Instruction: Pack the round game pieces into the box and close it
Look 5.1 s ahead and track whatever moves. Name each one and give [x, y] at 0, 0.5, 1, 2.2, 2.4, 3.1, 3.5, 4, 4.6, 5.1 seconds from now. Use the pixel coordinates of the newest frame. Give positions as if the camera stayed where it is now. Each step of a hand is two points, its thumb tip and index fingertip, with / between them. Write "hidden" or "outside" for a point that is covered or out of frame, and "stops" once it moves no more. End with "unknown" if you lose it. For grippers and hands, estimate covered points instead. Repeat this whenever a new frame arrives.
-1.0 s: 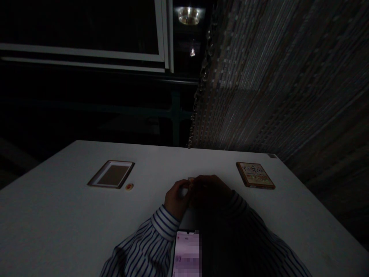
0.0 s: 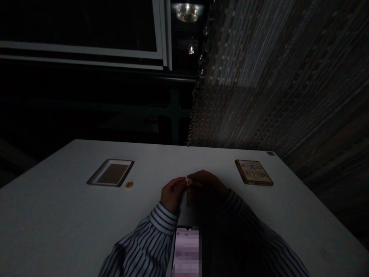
round wooden game piece: [189, 181] [190, 181] [194, 177] [206, 171] [207, 172] [207, 175] [207, 177] [207, 177] hidden hidden
right hand: [188, 186]/[188, 185] [190, 185]/[191, 184] [197, 181]/[195, 176] [207, 174]/[205, 168] [208, 175]/[205, 169] [208, 179]/[205, 174] [210, 181]/[206, 176] [209, 181]/[206, 177] stops

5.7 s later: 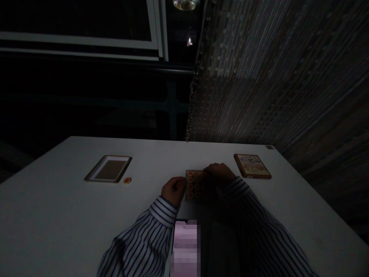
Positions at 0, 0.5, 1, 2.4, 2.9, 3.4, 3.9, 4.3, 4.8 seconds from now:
left hand: [185, 182]/[185, 180] [184, 183]/[185, 180] [184, 182]/[185, 180] [188, 173]/[189, 171] [188, 173]/[188, 171] [186, 173]/[187, 171] [182, 182]/[182, 178] [187, 191]/[187, 184] [189, 192]/[188, 186]
right hand: [206, 174]/[205, 173] [205, 174]/[204, 173] [205, 174]/[204, 173] [199, 175]/[197, 172] [199, 175]/[197, 173] [206, 168]/[203, 166] [219, 186]/[214, 176] [214, 188]/[209, 180] [213, 188]/[206, 181]

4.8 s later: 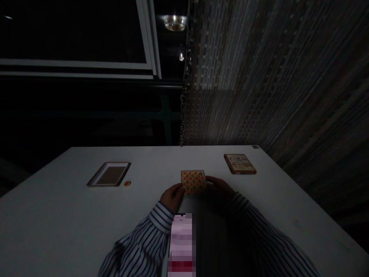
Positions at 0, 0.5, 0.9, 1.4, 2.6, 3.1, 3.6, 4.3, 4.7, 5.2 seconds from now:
left hand: [184, 189]/[183, 185] [182, 189]/[182, 184] [180, 189]/[180, 185] [157, 186]/[156, 181] [127, 192]/[127, 185] [125, 192]/[125, 186] [124, 192]/[123, 185] [121, 192]/[123, 185] [121, 192]/[123, 185] [120, 188]/[122, 184]
right hand: [205, 184]/[199, 179] [202, 185]/[197, 179] [204, 185]/[199, 179] [205, 172]/[202, 164] [153, 172]/[150, 170] [140, 179]/[137, 177] [133, 186]/[132, 182] [128, 187]/[130, 183] [128, 186]/[130, 183] [127, 185]/[127, 181]

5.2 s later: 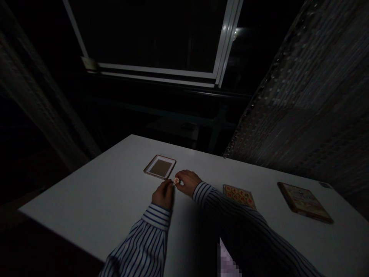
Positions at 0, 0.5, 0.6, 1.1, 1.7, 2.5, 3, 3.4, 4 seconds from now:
round wooden game piece with red character: [176, 181] [182, 186] [184, 187] [193, 191] [210, 194] [223, 195] [230, 191] [234, 192] [241, 200]
left hand: [171, 184]/[171, 181] [180, 186]/[180, 184] [182, 187]/[181, 185] [194, 191]/[192, 188] [208, 193]/[206, 190] [222, 195]/[219, 191] [229, 190]/[226, 187] [232, 192]/[229, 189] [239, 198]/[237, 195]
right hand: [177, 183]/[176, 179] [183, 190]/[182, 185] [185, 191]/[183, 186] [194, 196]/[192, 188] [214, 198]/[212, 186] [234, 201]/[232, 192] [247, 200]/[242, 194] [252, 201]/[245, 198] [251, 205]/[244, 202]

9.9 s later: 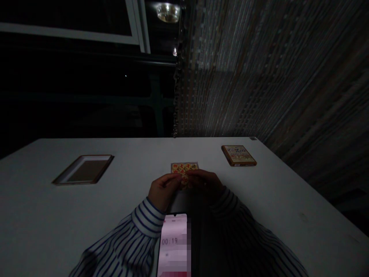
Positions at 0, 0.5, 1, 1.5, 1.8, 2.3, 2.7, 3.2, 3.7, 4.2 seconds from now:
right hand: [190, 179]/[185, 174] [188, 183]/[185, 173] [188, 182]/[184, 173] [188, 184]/[184, 176] [188, 183]/[184, 176] [186, 183]/[187, 179] [189, 178]/[190, 180] [186, 183]/[188, 179] [184, 185]/[182, 178] [188, 180]/[186, 174]

